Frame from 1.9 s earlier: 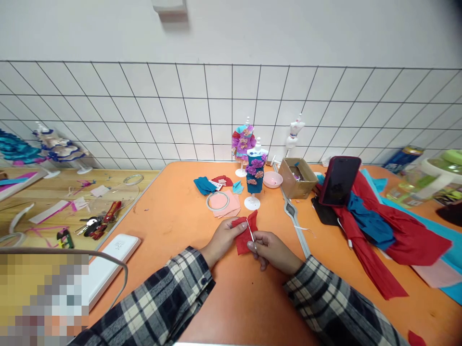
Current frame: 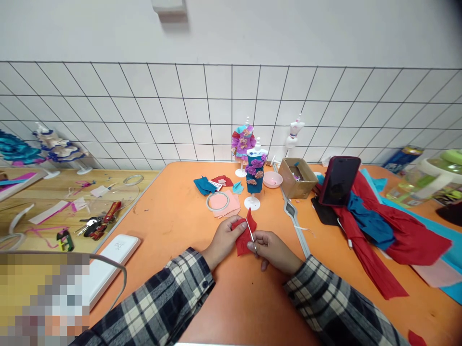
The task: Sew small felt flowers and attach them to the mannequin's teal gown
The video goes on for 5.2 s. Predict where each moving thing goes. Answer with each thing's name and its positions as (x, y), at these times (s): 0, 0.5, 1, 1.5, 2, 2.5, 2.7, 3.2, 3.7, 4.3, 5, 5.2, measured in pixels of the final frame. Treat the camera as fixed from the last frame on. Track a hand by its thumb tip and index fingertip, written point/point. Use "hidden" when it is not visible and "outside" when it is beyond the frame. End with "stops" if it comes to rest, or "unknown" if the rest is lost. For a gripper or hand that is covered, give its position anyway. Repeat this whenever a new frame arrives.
small metal scissors: (252, 237) (254, 239) (253, 239) (255, 239) (254, 238) (256, 244) (257, 244) (256, 244) (256, 243) (256, 243) (260, 231) (267, 232)
left hand: (249, 223)/(246, 228) (248, 223)/(246, 228) (247, 221)/(245, 228) (249, 224)/(248, 229) (248, 224)/(248, 227) (245, 228)/(247, 225) (248, 230)/(248, 230) (243, 228)/(250, 217) (249, 228)/(247, 228) (248, 226)/(247, 228) unknown
right hand: (246, 246)/(252, 249) (247, 245)/(250, 250) (247, 243)/(249, 250) (247, 243)/(251, 249) (247, 246)/(253, 250) (251, 252)/(252, 255) (254, 252)/(250, 255) (252, 254)/(251, 253) (254, 247)/(248, 252) (251, 248)/(250, 250) (257, 240)/(255, 238) (265, 239)/(269, 236)

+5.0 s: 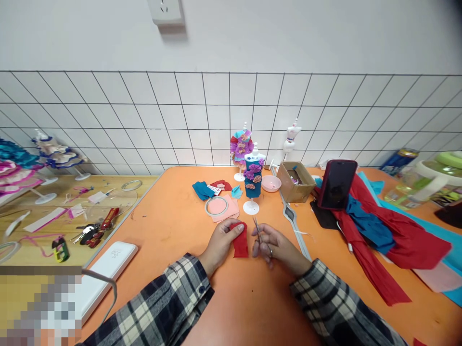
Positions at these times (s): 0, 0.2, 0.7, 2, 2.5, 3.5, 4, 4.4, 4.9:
red fabric piece: (240, 239) (240, 238) (240, 250) (229, 222) (235, 226) (244, 224) stops
small metal scissors: (259, 236) (267, 237) hidden hidden hidden (271, 239) stops
small white paper strip: (301, 233) (301, 233) (301, 233) (301, 233) (301, 233) (300, 242) (301, 233) (306, 226) (255, 242)
right hand: (257, 246)/(254, 244) (265, 244)/(269, 242) (253, 233)/(251, 223) (239, 222)/(229, 221) (243, 226)/(239, 219) (292, 237)/(288, 235) (311, 234)/(308, 228) (302, 226)/(301, 228) (256, 242)/(257, 245)

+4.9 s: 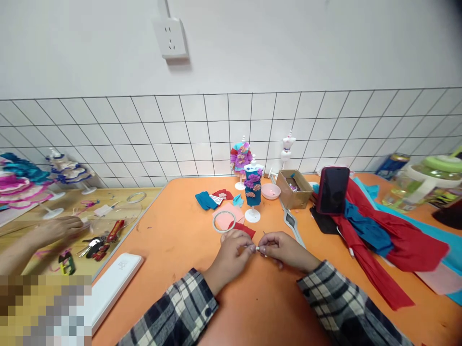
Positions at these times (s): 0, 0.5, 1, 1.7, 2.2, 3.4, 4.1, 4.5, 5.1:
small white paper strip: (258, 248) (255, 246) (256, 251) (272, 234) (293, 228) hidden hidden hidden (297, 232)
left hand: (253, 245)/(254, 251) (253, 246)/(254, 253) (253, 253)/(256, 253) (248, 237)/(251, 241) (249, 242)/(251, 245) (265, 259)/(255, 224) (272, 284)/(257, 227) (256, 253)/(252, 225) (257, 250)/(257, 233)
right hand: (259, 248)/(260, 252) (256, 248)/(256, 248) (261, 251)/(257, 252) (272, 230)/(270, 233) (302, 230)/(294, 224) (273, 236)/(271, 217) (267, 276)/(253, 238) (296, 227)/(300, 212) (296, 225)/(296, 212)

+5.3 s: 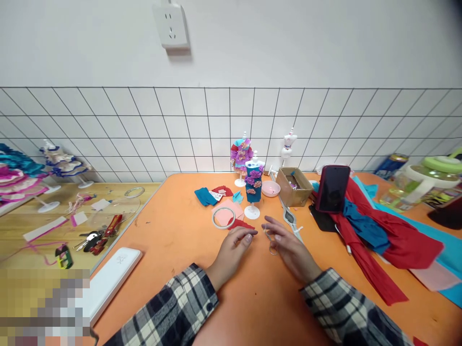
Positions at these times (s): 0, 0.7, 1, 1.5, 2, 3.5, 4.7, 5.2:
left hand: (252, 236)/(258, 234) (258, 241)/(256, 237) (254, 236)/(254, 232) (250, 233)/(252, 231) (259, 244)/(257, 244) (261, 254)/(264, 245) (250, 248)/(252, 240) (246, 240)/(248, 240)
right hand: (277, 234)/(266, 226) (262, 246)/(254, 231) (256, 254)/(255, 226) (252, 260)/(251, 228) (259, 242)/(254, 239) (301, 227)/(300, 222) (299, 227)/(298, 224) (302, 233)/(296, 216)

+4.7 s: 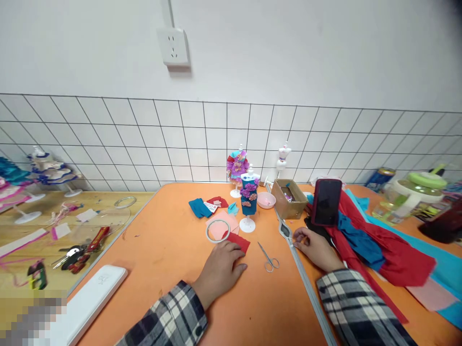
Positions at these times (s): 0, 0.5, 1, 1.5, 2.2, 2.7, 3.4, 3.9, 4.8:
left hand: (245, 265)/(247, 256) (241, 256)/(244, 256) (230, 244)/(234, 244) (233, 247)/(237, 247) (235, 248)/(238, 249) (229, 248)/(234, 247) (228, 249)/(232, 248) (231, 251)/(236, 251) (232, 252)/(237, 252)
right hand: (295, 242)/(294, 238) (299, 248)/(292, 230) (302, 239)/(301, 241) (299, 252)/(292, 249) (296, 247)/(292, 248) (311, 258)/(297, 248) (294, 238)/(291, 232) (301, 253)/(291, 249) (313, 256)/(307, 251)

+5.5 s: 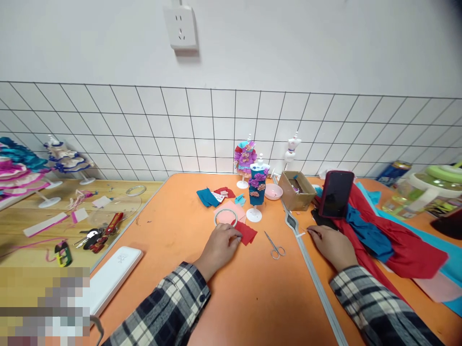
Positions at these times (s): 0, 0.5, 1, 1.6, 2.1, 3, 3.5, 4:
left hand: (238, 238)/(243, 238) (241, 240)/(244, 239) (311, 269)/(302, 249) (314, 273)/(300, 247) (313, 273)/(301, 242) (312, 269)/(302, 244) (226, 229)/(229, 225) (225, 222)/(228, 219)
right hand: (311, 231)/(308, 231) (308, 235)/(307, 237) (307, 234)/(307, 236) (315, 207)/(312, 203) (302, 187)/(298, 188) (318, 237)/(309, 230) (280, 244)/(271, 239) (256, 240)/(254, 225)

